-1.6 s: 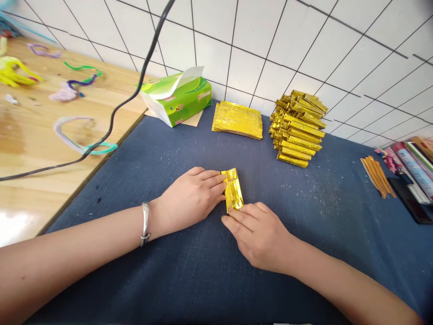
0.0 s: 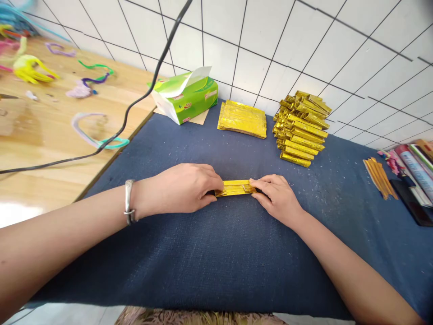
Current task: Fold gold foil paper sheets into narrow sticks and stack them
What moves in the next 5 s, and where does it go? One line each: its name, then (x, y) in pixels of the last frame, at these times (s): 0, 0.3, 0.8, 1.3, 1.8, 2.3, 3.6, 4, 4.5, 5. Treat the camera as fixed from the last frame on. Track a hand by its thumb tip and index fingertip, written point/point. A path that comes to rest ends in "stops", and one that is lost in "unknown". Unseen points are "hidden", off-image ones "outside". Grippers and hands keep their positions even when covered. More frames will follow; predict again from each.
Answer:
left hand: (218, 194)/(223, 194) (220, 198)/(225, 193) (223, 188)/(222, 191) (219, 187)/(218, 188) (223, 187)/(222, 189) (222, 187)/(224, 184) (219, 190)/(223, 190) (219, 190)/(223, 190) (217, 194)/(221, 192) (216, 196)/(219, 196)
right hand: (256, 194)/(250, 183) (256, 194)/(249, 187) (256, 187)/(252, 191) stops

